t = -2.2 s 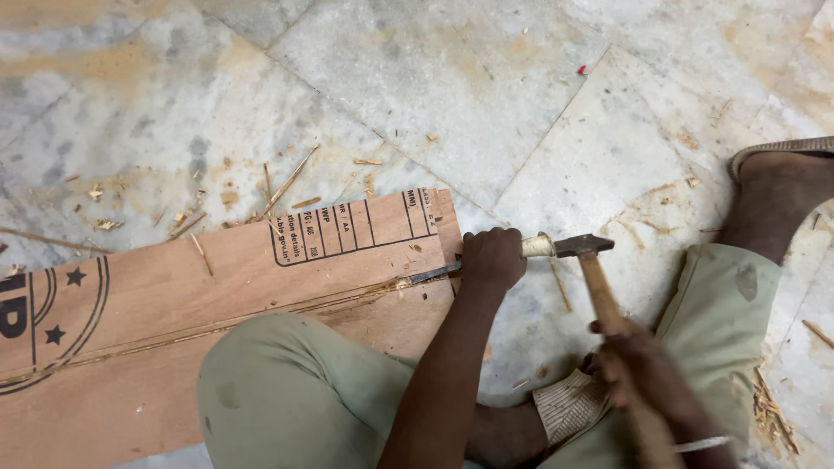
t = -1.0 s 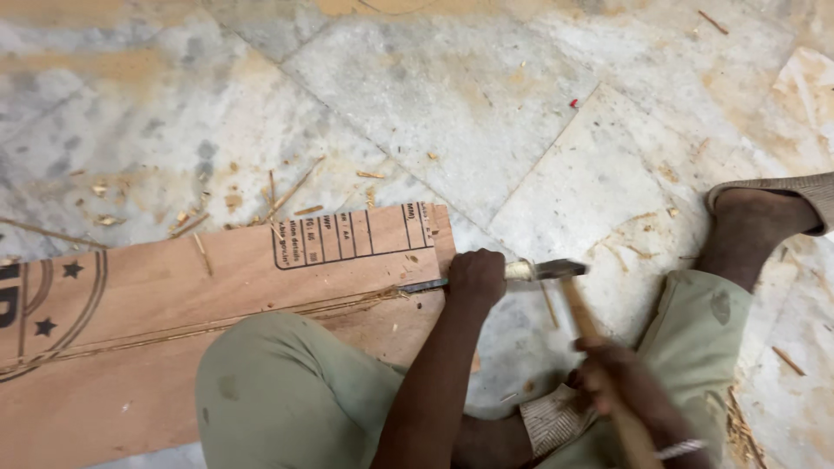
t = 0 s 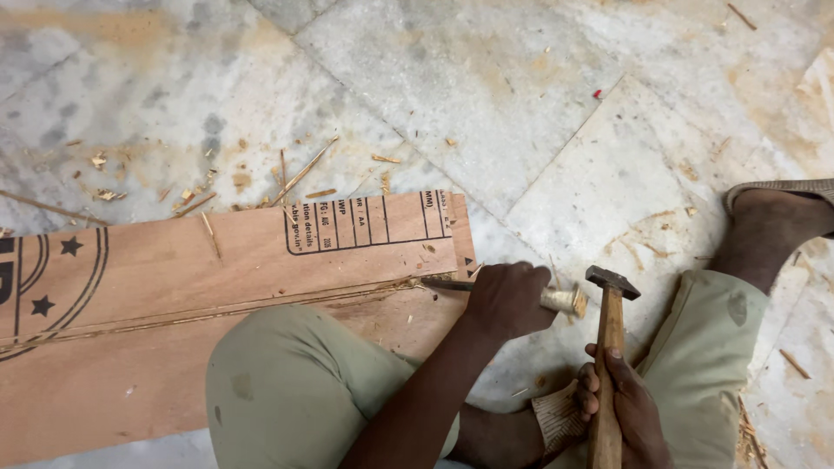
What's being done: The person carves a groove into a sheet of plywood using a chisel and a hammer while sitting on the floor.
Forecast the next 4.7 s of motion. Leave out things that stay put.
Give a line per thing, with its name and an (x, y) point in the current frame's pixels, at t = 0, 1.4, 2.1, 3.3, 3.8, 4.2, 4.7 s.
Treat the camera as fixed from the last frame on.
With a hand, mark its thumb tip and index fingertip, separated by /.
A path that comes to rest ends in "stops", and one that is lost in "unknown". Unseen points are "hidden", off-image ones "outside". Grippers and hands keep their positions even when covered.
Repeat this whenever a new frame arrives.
chisel with pale handle: (506, 292) (391, 232) (491, 263) (485, 270) (478, 270) (477, 270) (468, 269)
hammer with wooden handle: (610, 357) (598, 372) (598, 366) (666, 347) (591, 352) (599, 350) (660, 339)
left hand: (550, 308)/(542, 288) (415, 200)/(402, 200) (547, 273)/(524, 259) (535, 285)/(517, 277) (520, 280)/(509, 274) (516, 281)/(507, 269) (500, 274)/(501, 257)
right hand: (614, 351)/(586, 349) (597, 369)/(572, 369) (599, 369)/(573, 369) (671, 363)/(637, 353) (617, 353)/(598, 356) (600, 363)/(585, 368) (656, 337)/(631, 336)

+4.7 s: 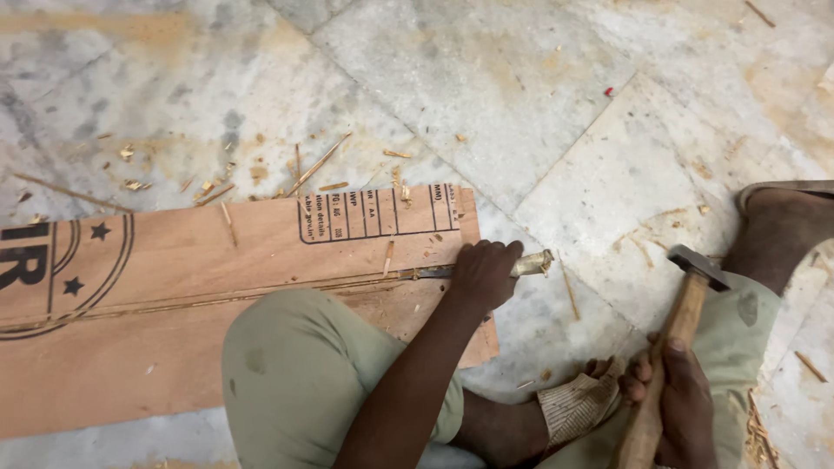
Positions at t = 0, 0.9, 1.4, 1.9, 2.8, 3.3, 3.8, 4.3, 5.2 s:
chisel with pale handle: (480, 268) (419, 221) (497, 270) (492, 267) (486, 261) (483, 264) (474, 260) (304, 191) outside
hammer with wooden handle: (672, 344) (645, 350) (626, 354) (647, 336) (606, 346) (716, 348) (730, 349) (651, 360) (556, 307)
left hand: (511, 274)/(513, 257) (472, 216)/(465, 186) (546, 282)/(544, 266) (540, 271)/(533, 257) (529, 270)/(525, 257) (521, 273)/(517, 262) (512, 266)/(508, 251) (392, 223)/(379, 178) outside
right hand: (668, 342)/(643, 340) (653, 356)/(623, 349) (631, 361)/(594, 355) (652, 351)/(625, 341) (626, 368)/(614, 351) (685, 360)/(664, 352) (723, 361)/(693, 353) (648, 365)/(625, 358) (550, 319)/(538, 315)

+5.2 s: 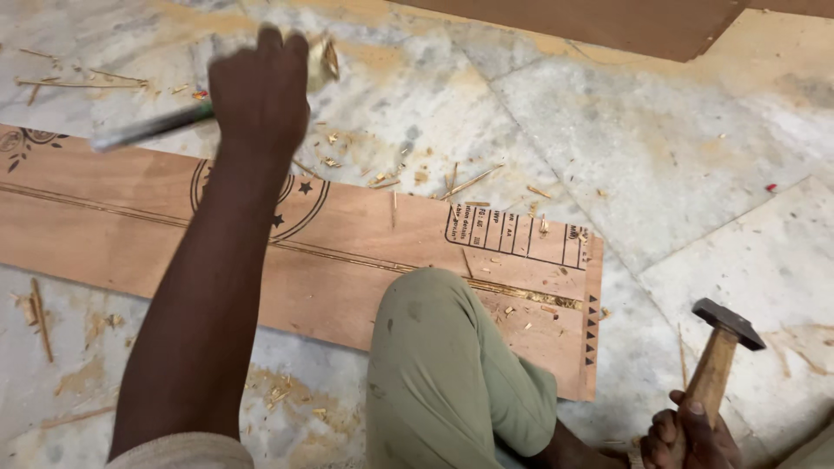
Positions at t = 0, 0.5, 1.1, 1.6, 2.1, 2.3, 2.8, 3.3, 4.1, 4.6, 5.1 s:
chisel with pale handle: (219, 106) (423, 145) (591, 272) (580, 306) (613, 306) (620, 299) (633, 308) (631, 302) (620, 311) (609, 314) (629, 304)
hammer with wooden handle: (704, 393) (714, 404) (709, 420) (749, 462) (747, 443) (750, 424) (808, 401) outside (749, 419) (781, 421) (826, 454)
left hand: (282, 76)/(293, 57) (467, 124)/(467, 123) (633, 284)/(646, 258) (621, 300)/(633, 293) (675, 327)/(662, 305) (682, 315)/(671, 291) (687, 319)/(681, 307) (687, 312)/(678, 297) (673, 326)/(666, 311) (654, 324)/(646, 312) (689, 321)/(680, 306)
right hand: (696, 403)/(680, 399) (680, 395)/(666, 394) (694, 422)/(677, 420) outside/(713, 457) (747, 459)/(714, 437) (746, 436)/(714, 427) (818, 424)/(769, 405) outside/(824, 423) (734, 427)/(722, 436) (772, 416)/(751, 413) (828, 457)/(784, 440)

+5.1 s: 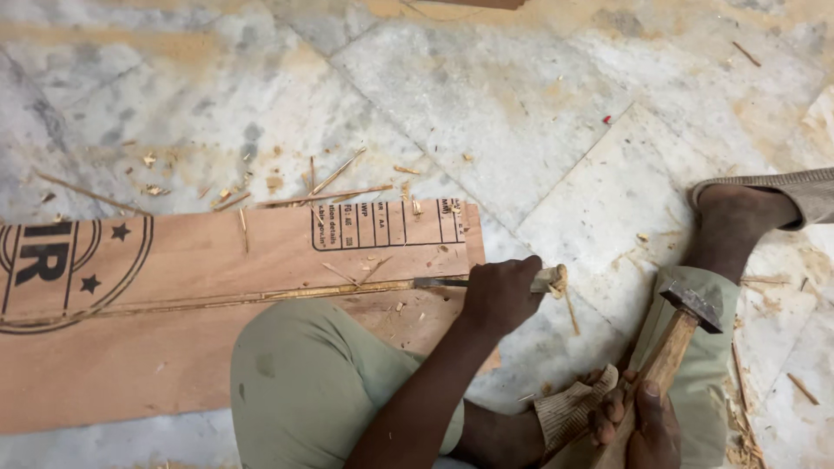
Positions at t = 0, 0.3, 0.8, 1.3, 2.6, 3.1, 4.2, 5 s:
chisel with pale handle: (490, 280) (491, 280) (485, 276) (482, 282) (459, 288) (486, 282) (480, 284) (473, 282)
hammer with wooden handle: (654, 382) (644, 376) (674, 348) (611, 364) (627, 383) (659, 373) (646, 357) (694, 361)
left hand: (543, 287)/(535, 274) (539, 283)/(529, 271) (536, 280)/(527, 262) (528, 281)/(521, 272) (505, 277)/(501, 275) (534, 284)/(526, 274) (523, 289)/(517, 278) (509, 277)/(507, 279)
right hand: (656, 386)/(625, 374) (642, 384)/(611, 372) (652, 379)/(643, 377) (601, 375)/(583, 379) (623, 394)/(602, 390) (658, 385)/(627, 374) (638, 376)/(630, 373) (641, 377)/(627, 372)

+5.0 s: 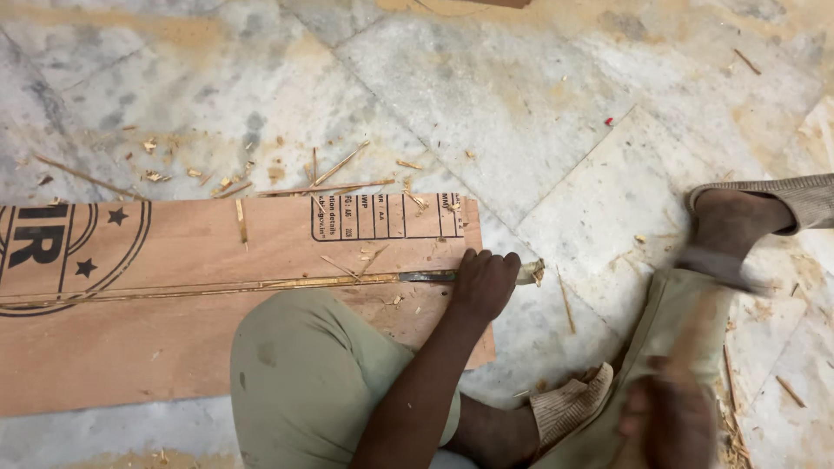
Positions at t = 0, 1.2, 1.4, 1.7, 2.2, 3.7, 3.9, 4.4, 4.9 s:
chisel with pale handle: (472, 275) (482, 269) (482, 270) (475, 265) (468, 258) (470, 266) (465, 270) (349, 213) (507, 272)
hammer with wooden handle: (685, 357) (630, 371) (620, 364) (627, 359) (603, 332) (586, 349) (760, 356) (640, 367) (640, 371)
left hand: (508, 272)/(505, 273) (532, 273)/(521, 259) (531, 274)/(520, 264) (520, 267)/(510, 253) (513, 257)/(501, 243) (505, 275)/(502, 266) (506, 275)/(500, 263) (392, 188)/(367, 166) (562, 282)/(546, 272)
right hand: (633, 372)/(620, 366) (632, 383)/(598, 373) (622, 375)/(587, 367) (631, 377)/(596, 367) (664, 365)/(652, 359) (582, 370)/(570, 367) (752, 366)/(719, 363) (643, 371)/(614, 368) (644, 368)/(612, 367)

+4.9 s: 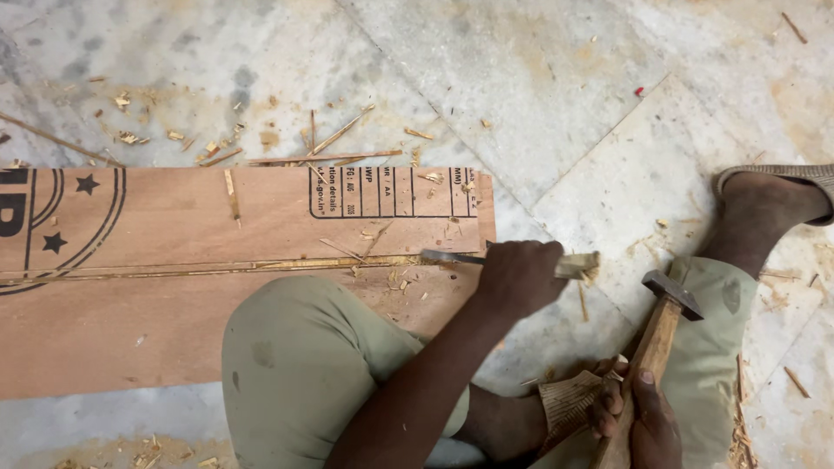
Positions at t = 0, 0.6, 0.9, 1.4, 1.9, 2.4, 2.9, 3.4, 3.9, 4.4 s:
chisel with pale handle: (511, 262) (508, 266) (486, 259) (513, 262) (503, 263) (489, 259) (482, 253) (475, 252) (443, 252) (475, 254)
hammer with wooden handle: (644, 373) (651, 374) (708, 388) (685, 370) (708, 364) (687, 376) (638, 373) (645, 359) (564, 344) (690, 359)
left hand: (570, 277)/(553, 264) (558, 282)/(545, 267) (540, 268)/(528, 259) (566, 275)/(551, 265) (555, 277)/(541, 266) (540, 270)/(528, 259) (537, 259)/(522, 250) (528, 256)/(514, 248) (504, 263)/(494, 253) (527, 265)/(513, 257)
right hand: (649, 370)/(615, 366) (657, 380)/(622, 370) (715, 392)/(678, 381) (687, 385)/(653, 374) (689, 384)/(667, 373) (672, 387)/(646, 376) (634, 389)/(606, 376) (609, 366)/(591, 356) (556, 361)/(547, 367) (690, 376)/(658, 369)

